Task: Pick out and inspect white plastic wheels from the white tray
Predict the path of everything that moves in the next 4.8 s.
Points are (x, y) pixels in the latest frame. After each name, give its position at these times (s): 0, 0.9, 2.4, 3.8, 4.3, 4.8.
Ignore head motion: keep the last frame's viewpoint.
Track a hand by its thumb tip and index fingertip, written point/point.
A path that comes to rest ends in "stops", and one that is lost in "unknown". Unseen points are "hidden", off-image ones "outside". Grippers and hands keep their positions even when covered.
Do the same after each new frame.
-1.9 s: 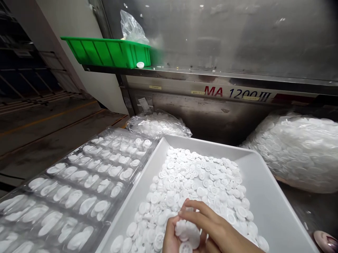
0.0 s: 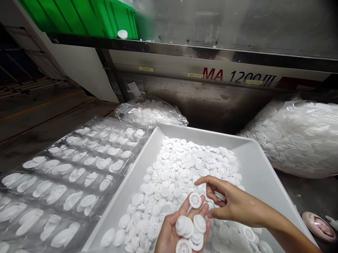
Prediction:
left hand: (181, 210)/(190, 195) (182, 207)/(189, 199) (179, 210)/(185, 198) (183, 211)/(189, 195) (178, 209)/(182, 193) (178, 212)/(183, 195)
right hand: (211, 214)/(198, 189) (205, 242)/(194, 223) (207, 206)/(204, 204) (192, 222)/(190, 223) (197, 200)/(205, 211) (202, 189)/(209, 203)

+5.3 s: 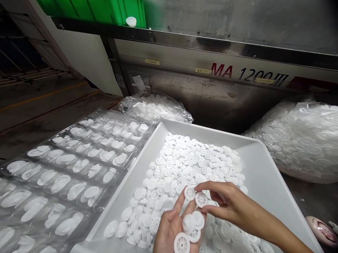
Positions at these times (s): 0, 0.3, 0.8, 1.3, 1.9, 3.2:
right hand: (202, 210)/(196, 195) (204, 212)/(197, 186) (205, 223)/(195, 200) (197, 220)/(195, 222) (207, 220)/(198, 216) (207, 222)/(198, 219)

